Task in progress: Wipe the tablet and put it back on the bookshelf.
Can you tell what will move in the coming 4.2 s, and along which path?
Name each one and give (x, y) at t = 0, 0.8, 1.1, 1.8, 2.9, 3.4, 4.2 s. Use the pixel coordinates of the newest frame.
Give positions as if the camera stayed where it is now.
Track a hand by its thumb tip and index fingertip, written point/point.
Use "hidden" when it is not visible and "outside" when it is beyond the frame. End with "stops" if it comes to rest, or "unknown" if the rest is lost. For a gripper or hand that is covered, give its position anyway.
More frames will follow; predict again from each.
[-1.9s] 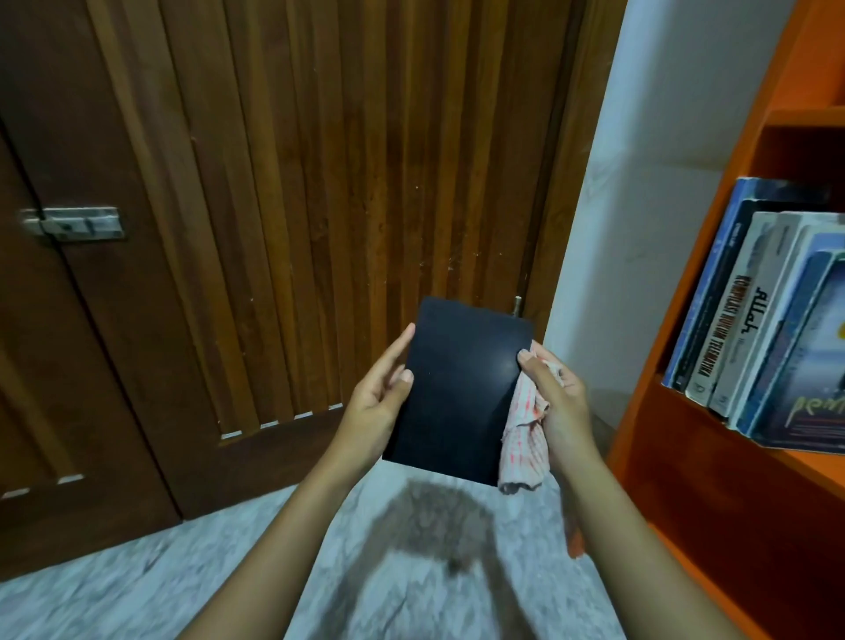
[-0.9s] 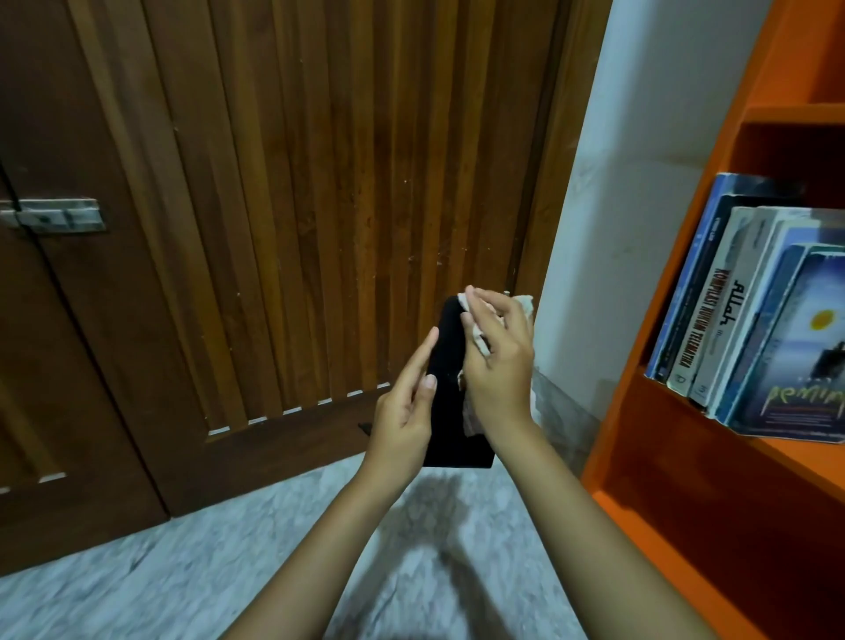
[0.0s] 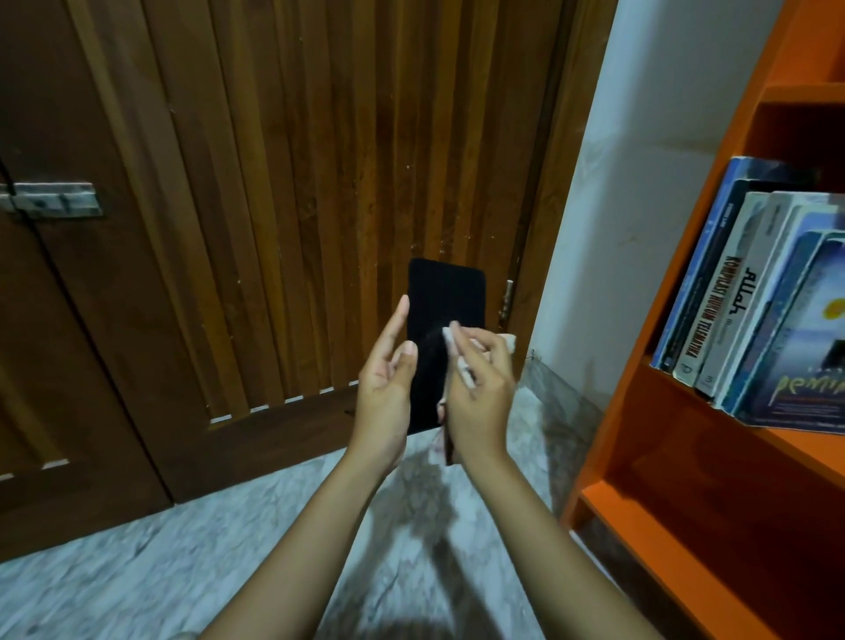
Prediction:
black tablet-like L-shaped stand: (436, 346) (402, 327) (411, 351) (430, 403) (439, 408) (421, 424) (433, 483)
white rag with red stripes: (457, 383) (448, 454) (449, 445) (452, 413) (469, 432) (454, 471) (481, 615)
left hand: (422, 337)/(411, 293) (350, 330)/(336, 294) (366, 340)/(353, 318) (406, 358)/(428, 341) (402, 382)/(421, 370) (382, 393)/(401, 383) (404, 448)/(416, 447)
right hand: (451, 349)/(449, 321) (468, 389)/(474, 356) (475, 373)/(474, 356) (453, 363)/(447, 342) (466, 387)/(461, 371) (457, 432)/(447, 413) (485, 574)/(482, 562)

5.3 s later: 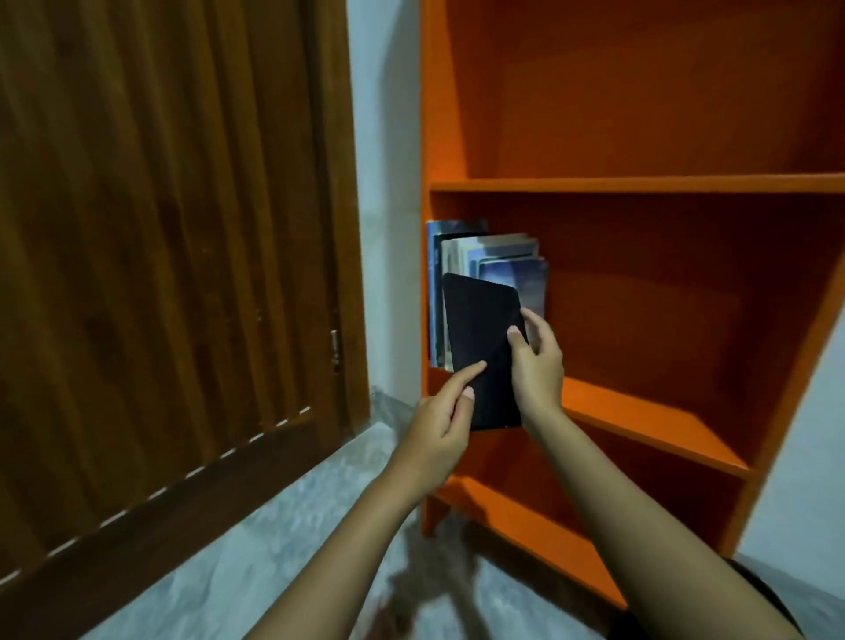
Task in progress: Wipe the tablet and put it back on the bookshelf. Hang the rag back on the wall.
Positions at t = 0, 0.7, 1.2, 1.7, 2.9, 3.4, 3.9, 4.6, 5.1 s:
black tablet-like L-shaped stand: (483, 348) (580, 373) (592, 385) (534, 357) (504, 338) (510, 337) (510, 337) hidden hidden
white rag with red stripes: hidden hidden hidden hidden hidden (383, 619) (383, 619) (355, 497) outside
left hand: (475, 387)/(492, 356) (506, 307)/(429, 283) (509, 313)/(435, 268) (510, 312)/(438, 262) (477, 299)/(441, 277) (455, 363)/(439, 344) (348, 600)/(337, 598) (347, 483)/(340, 484) outside/(255, 1)
right hand: (514, 324)/(518, 306) (588, 307)/(593, 311) (593, 323)/(590, 317) (550, 306)/(555, 302) (508, 314)/(513, 304) (481, 372)/(483, 364) (415, 583)/(411, 586) (364, 481)/(361, 482) (300, 3)/outside

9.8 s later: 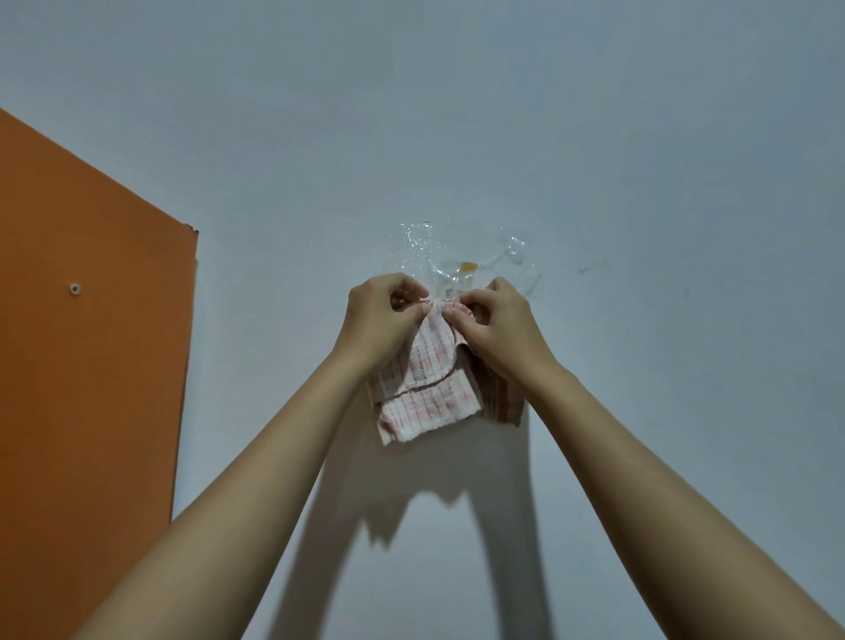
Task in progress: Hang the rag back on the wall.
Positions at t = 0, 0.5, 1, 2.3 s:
white rag with red stripes: (436, 372) (449, 385) (450, 387) (443, 386)
left hand: (427, 302)/(426, 296) (448, 311)/(449, 306) (445, 318)/(455, 311) (426, 360)/(434, 342)
right hand: (442, 307)/(447, 304) (451, 308)/(449, 298) (453, 305)/(442, 307) (461, 355)/(454, 329)

